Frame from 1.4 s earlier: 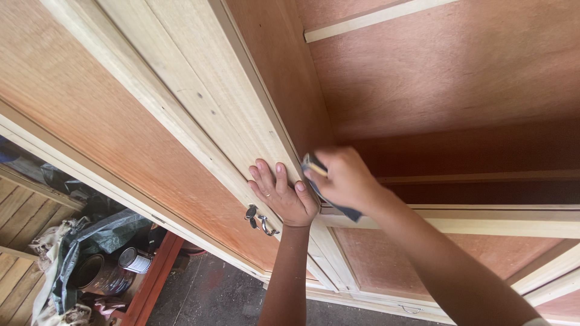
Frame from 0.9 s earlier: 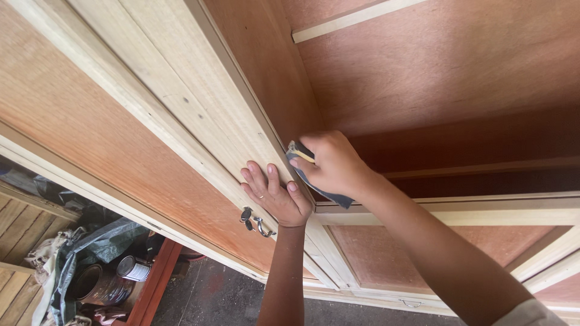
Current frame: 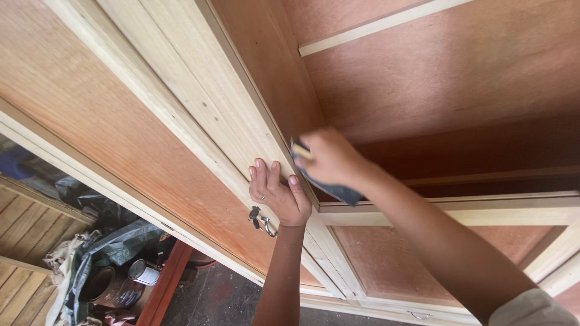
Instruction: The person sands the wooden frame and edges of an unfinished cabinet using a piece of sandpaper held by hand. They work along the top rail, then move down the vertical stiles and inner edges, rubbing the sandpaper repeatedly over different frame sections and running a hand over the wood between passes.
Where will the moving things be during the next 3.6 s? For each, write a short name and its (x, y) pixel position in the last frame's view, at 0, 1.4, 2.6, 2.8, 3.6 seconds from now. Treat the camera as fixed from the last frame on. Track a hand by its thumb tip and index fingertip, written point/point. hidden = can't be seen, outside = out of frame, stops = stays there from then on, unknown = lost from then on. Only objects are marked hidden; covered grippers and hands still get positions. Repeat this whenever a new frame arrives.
dark sandpaper wrapped around a wooden block: (322, 177) (297, 41) (362, 201) (351, 222) (301, 207)
left hand: (289, 173)/(271, 155) (268, 128)/(255, 98) (326, 177)/(307, 156) (352, 203)/(356, 183) (292, 224)/(280, 179)
right hand: (297, 161)/(304, 157) (261, 17)/(268, 6) (331, 179)/(340, 171) (329, 185)/(334, 182) (381, 196)/(399, 136)

